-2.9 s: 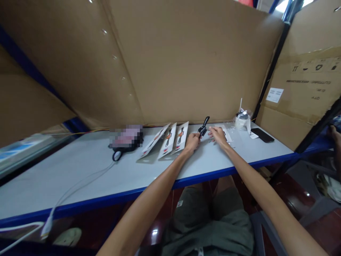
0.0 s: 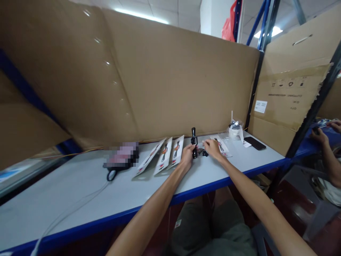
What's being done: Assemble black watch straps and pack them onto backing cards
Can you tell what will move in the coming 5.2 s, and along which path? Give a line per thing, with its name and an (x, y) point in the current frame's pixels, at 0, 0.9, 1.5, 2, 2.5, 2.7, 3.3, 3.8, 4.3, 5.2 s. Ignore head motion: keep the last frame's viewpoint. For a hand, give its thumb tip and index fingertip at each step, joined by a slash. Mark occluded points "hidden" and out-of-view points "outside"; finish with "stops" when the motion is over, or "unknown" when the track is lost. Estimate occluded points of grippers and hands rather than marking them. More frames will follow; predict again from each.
black two-handled strap-like tool: (194, 142) (207, 140) (204, 145) stops
white printed backing card: (177, 151) (177, 151) (177, 151) (177, 151) (186, 154) (190, 162) (189, 173) (189, 173) (188, 167) (197, 197)
clear plastic blister cover: hidden hidden hidden hidden (188, 157) (191, 167) (188, 174) (188, 175) (187, 169) (188, 165)
left hand: (197, 144)/(196, 147) (195, 151)/(200, 150) (198, 152)/(203, 152) (156, 150)/(157, 150) (174, 171)/(173, 169) (181, 166)/(185, 165) (177, 159)/(194, 160) stops
right hand: (203, 142)/(202, 146) (208, 144)/(210, 146) (206, 147)/(209, 147) (181, 151)/(187, 157) (193, 154)/(190, 160) (194, 164)/(194, 171) (192, 193)/(192, 194) (194, 200)/(197, 200) (198, 188)/(190, 190) (223, 203)/(219, 215)

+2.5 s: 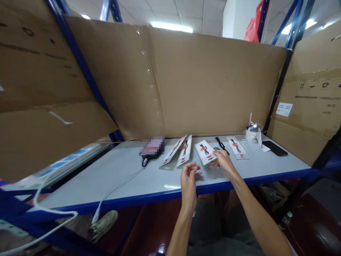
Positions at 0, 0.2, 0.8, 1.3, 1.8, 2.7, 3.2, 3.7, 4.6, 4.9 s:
black two-handled strap-like tool: hidden hidden hidden hidden hidden (200, 152) (201, 160) (201, 162) stops
white printed backing card: (206, 151) (209, 160) (207, 169) (207, 170) (206, 164) (213, 193) (221, 210) (226, 180) (231, 148) (231, 148)
clear plastic blister cover: (207, 154) (210, 164) (207, 170) (207, 171) (207, 166) (207, 163) (205, 166) (206, 171) stops
left hand: (196, 166)/(194, 164) (201, 162)/(204, 162) (197, 155)/(212, 159) (198, 155)/(212, 158) (198, 158)/(212, 157) (198, 157)/(211, 158) (196, 159)/(210, 157) stops
right hand: (212, 152)/(209, 157) (213, 162)/(213, 169) (212, 188)/(210, 190) (212, 195)/(214, 196) (217, 184)/(209, 185) (241, 203)/(236, 214) (239, 238)/(239, 245) unknown

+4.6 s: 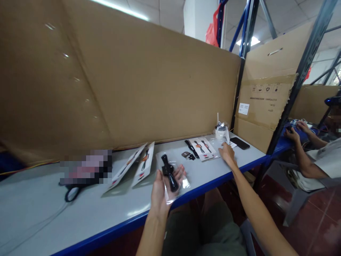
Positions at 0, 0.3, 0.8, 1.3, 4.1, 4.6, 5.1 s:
black two-handled strap-like tool: (169, 171) (170, 172) (171, 169) (169, 167) (213, 161) stops
clear plastic blister cover: (175, 181) (176, 181) (176, 179) (173, 174) hidden hidden (219, 144)
left hand: (160, 169)/(177, 163) (161, 170)/(177, 163) (162, 168)/(178, 161) (168, 162)/(174, 157) unknown
right hand: (221, 148)/(223, 146) (222, 145)/(224, 139) (207, 156)/(205, 156) (166, 163)/(166, 167) (218, 154)/(212, 158) (218, 154)/(211, 159) (215, 154)/(209, 159)

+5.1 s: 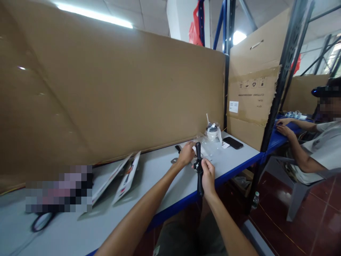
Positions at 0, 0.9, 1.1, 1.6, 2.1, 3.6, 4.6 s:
black two-handled strap-like tool: (199, 166) (171, 164) (164, 158) (166, 159) (169, 156) (163, 158) (166, 159)
left hand: (192, 151)/(199, 146) (169, 169)/(168, 179) (161, 165)/(165, 168) stops
right hand: (202, 159)/(198, 164) (174, 162)/(176, 163) (165, 160)/(168, 166) (164, 159)/(165, 164) (168, 161)/(166, 163) (170, 160)/(163, 159) (166, 156)/(169, 159)

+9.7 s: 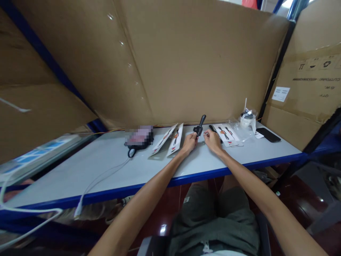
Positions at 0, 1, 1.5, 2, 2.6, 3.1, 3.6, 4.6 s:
black two-handled strap-like tool: (198, 129) (196, 130) (199, 131) (201, 132) (197, 131) (193, 129) (211, 123) (217, 132)
small black cap plate: hidden hidden hidden (200, 129) (208, 136) (206, 137) stops
right hand: (204, 135)/(203, 135) (216, 129)/(214, 132) (211, 128)/(209, 129) (199, 131)/(198, 130) (209, 132)/(209, 133) (196, 134)/(196, 140) (211, 128)/(211, 134) (217, 135)/(221, 137)

